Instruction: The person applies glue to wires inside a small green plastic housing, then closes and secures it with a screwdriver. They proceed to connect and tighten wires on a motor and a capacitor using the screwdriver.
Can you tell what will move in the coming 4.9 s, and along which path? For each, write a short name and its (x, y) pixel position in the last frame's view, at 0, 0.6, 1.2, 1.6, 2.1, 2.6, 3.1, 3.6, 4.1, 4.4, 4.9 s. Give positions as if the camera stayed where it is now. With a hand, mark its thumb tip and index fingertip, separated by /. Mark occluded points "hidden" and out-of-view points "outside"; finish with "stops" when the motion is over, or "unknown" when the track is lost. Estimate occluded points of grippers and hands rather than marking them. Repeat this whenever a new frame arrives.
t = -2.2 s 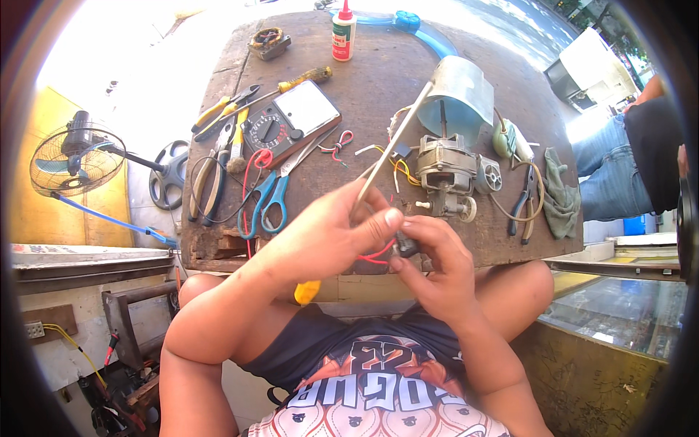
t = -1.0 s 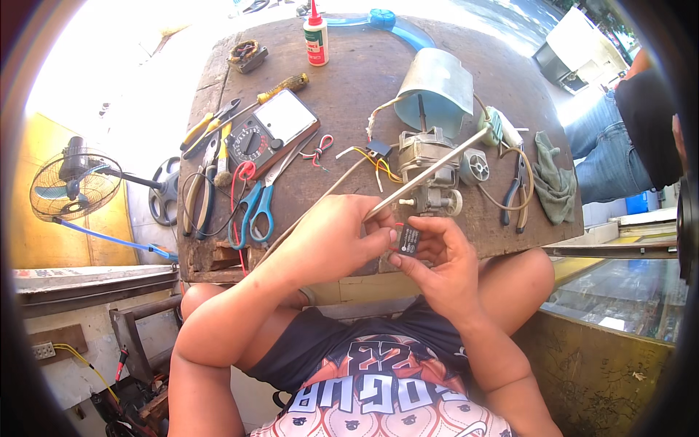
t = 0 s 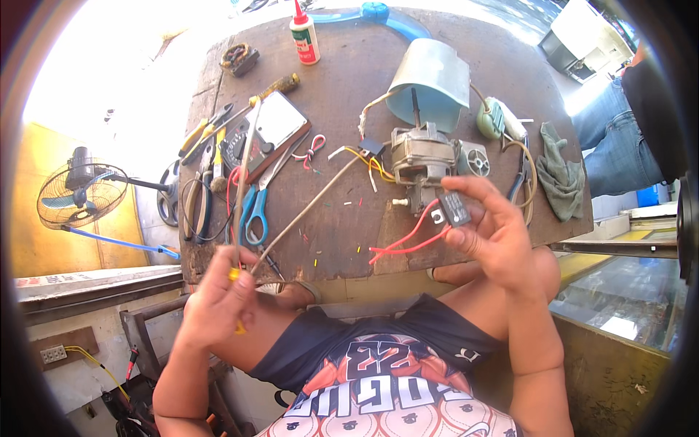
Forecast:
long yellow-handled screwdriver: (240, 205) (280, 263) (281, 256) (285, 256) (279, 225) (287, 226) (282, 227) (287, 229) (291, 224) (290, 230) (304, 230)
black capacitor with red wires: (453, 209) (429, 212) (424, 217) (424, 218) (402, 206) (405, 211) (405, 210) (407, 207) (411, 207) (420, 211) (414, 212)
left hand: (254, 277)/(251, 262) (205, 312)/(193, 271) (202, 299)/(195, 258) (203, 301)/(201, 257) (201, 248)/(202, 227) (217, 246)/(213, 223) (214, 246)/(210, 225) (223, 250)/(220, 230) (185, 226)/(192, 212) (185, 207)/(205, 222) (193, 217)/(211, 218)
right hand: (444, 235)/(443, 179) (431, 232)/(404, 211) (428, 228)/(400, 224) (426, 230)/(400, 225) (402, 213)/(394, 208) (405, 210)/(396, 204) (404, 213)/(390, 203) (405, 212)/(391, 201) (408, 206)/(400, 203) (414, 213)/(410, 206) (423, 236)/(398, 204)

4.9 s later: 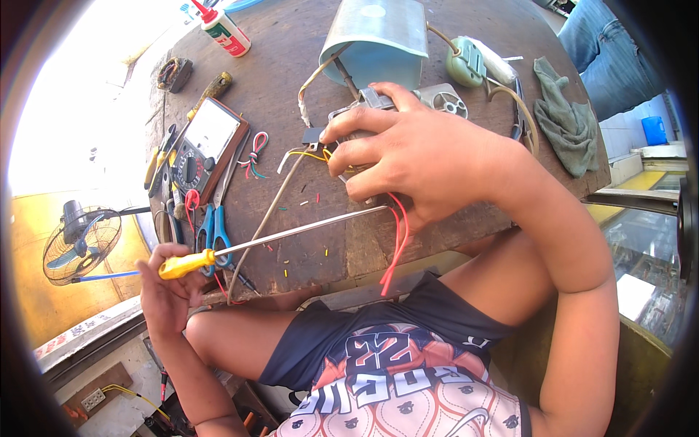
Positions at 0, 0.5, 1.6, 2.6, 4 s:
long yellow-handled screwdriver: (271, 238) (274, 246) (286, 259) (282, 261) (290, 266)
black capacitor with red wires: (384, 198) (392, 203) (398, 196) (405, 197) (402, 200)
left hand: (157, 257)/(176, 251) (163, 286)/(172, 266) (167, 282)/(191, 287) (178, 303)/(177, 285) (171, 292)/(188, 298)
right hand: (401, 224)/(361, 193) (391, 201)/(357, 194) (393, 191)/(375, 186) (402, 197)/(402, 184) (400, 199)/(399, 186)

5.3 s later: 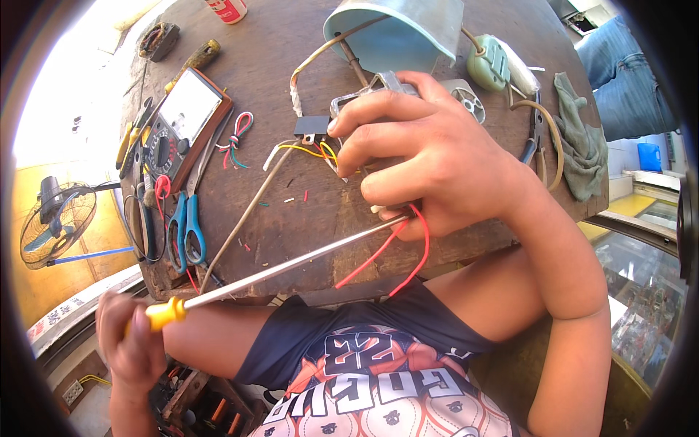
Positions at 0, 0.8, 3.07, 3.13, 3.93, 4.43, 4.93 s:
long yellow-handled screwdriver: (265, 273) (275, 278) (291, 294) (292, 295) (289, 291) (272, 282) (283, 269)
left hand: (164, 325)/(145, 300) (158, 326)/(162, 303) (169, 335)/(181, 327) (176, 336)/(185, 329) (189, 336)/(187, 310) (197, 327)/(192, 304) (198, 322)/(189, 295)

